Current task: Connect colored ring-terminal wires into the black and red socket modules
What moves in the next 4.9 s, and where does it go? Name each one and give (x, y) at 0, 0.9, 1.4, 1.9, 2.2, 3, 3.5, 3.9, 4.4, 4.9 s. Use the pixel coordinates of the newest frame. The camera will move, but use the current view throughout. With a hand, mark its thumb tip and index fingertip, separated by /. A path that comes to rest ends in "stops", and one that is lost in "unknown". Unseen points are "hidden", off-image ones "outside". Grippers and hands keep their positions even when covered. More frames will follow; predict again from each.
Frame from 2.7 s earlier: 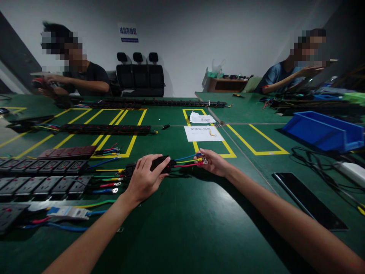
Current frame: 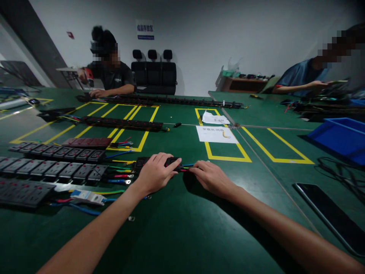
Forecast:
right hand: (195, 173)/(189, 172) (196, 171)/(195, 172) (195, 171)/(194, 172) (195, 171)/(195, 172) (195, 171)/(194, 172) (196, 170)/(201, 173) (196, 173)/(192, 171) (196, 173)/(188, 171) stops

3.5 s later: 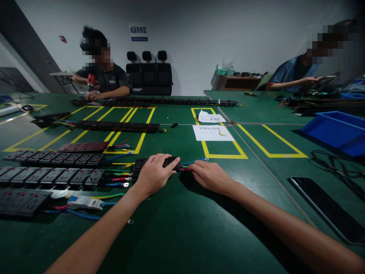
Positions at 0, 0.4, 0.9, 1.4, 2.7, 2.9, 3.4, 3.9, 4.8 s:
right hand: (194, 172)/(190, 171) (194, 173)/(186, 171) (194, 173)/(187, 171) (196, 172)/(185, 172) (202, 175)/(203, 173) (210, 173)/(206, 172) (211, 161)/(213, 166) (208, 153)/(210, 158) (202, 157)/(199, 163)

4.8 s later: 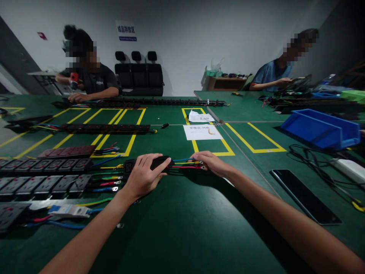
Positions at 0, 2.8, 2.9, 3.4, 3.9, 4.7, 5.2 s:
black socket module with colored wires: (148, 165) (81, 137) stops
dark red socket module with colored wires: (67, 151) (80, 147) (79, 147) (110, 136) (138, 161) stops
left hand: (162, 171)/(169, 159) (87, 152)/(89, 149) (83, 154)/(87, 151) (120, 144)/(123, 141) (157, 167)/(159, 158) (166, 165)/(166, 154) (167, 166)/(167, 155)
right hand: (192, 157)/(190, 163) (197, 147)/(196, 154) (196, 147)/(196, 154) (197, 147)/(195, 154) (195, 149)/(193, 155) (183, 160)/(184, 163) (183, 162)/(183, 163)

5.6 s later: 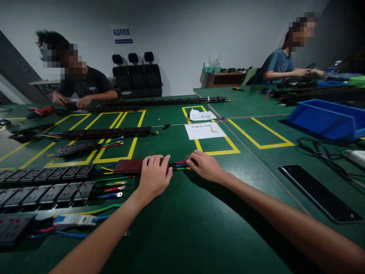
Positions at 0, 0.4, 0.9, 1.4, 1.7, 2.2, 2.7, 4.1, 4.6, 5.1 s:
right hand: (187, 161)/(190, 165) (187, 162)/(187, 164) (188, 160)/(190, 164) (188, 160)/(188, 164) (188, 160)/(188, 162) (188, 161)/(188, 161) (188, 160)/(188, 161) (192, 162)/(192, 168) (191, 165)/(190, 167) (193, 167)/(192, 167)

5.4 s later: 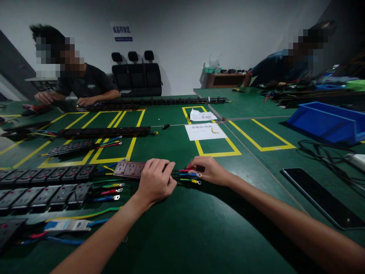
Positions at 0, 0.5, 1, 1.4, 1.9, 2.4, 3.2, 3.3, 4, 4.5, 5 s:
dark red socket module with colored wires: (144, 171) (144, 172) (144, 173) (144, 173) (146, 174) (146, 174) (152, 168) (152, 168) (148, 168) stops
left hand: (171, 176)/(175, 165) (180, 174)/(175, 175) (177, 173)/(175, 175) (179, 174)/(175, 176) (179, 175)/(175, 177) (181, 176)/(176, 176) (170, 173)/(174, 156) (169, 173)/(173, 156) (166, 171)/(169, 154) stops
right hand: (188, 172)/(189, 173) (186, 172)/(187, 175) (184, 175)/(188, 178) (184, 174)/(187, 178) (186, 178)/(189, 180) (187, 175)/(185, 177) (201, 156)/(202, 163) (200, 158)/(203, 164) (196, 163)/(190, 161) stops

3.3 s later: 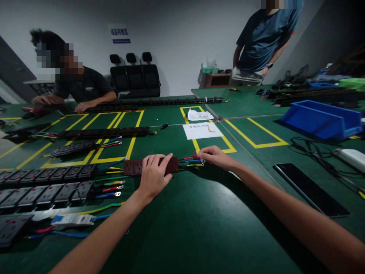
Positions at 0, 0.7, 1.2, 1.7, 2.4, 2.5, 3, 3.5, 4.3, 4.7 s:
left hand: (167, 171)/(171, 155) (164, 169)/(167, 153) (164, 169)/(168, 155) (163, 169)/(168, 155) (170, 170)/(177, 163) (169, 169)/(177, 164) (169, 169)/(177, 163) (168, 169)/(177, 163) stops
right hand: (197, 155)/(200, 162) (193, 160)/(188, 159) (193, 160)/(186, 162) (192, 160)/(187, 162) (193, 161)/(189, 163) (193, 161)/(188, 164) (194, 157)/(192, 159) (192, 160)/(197, 164) (196, 157)/(191, 160) (197, 156)/(195, 163)

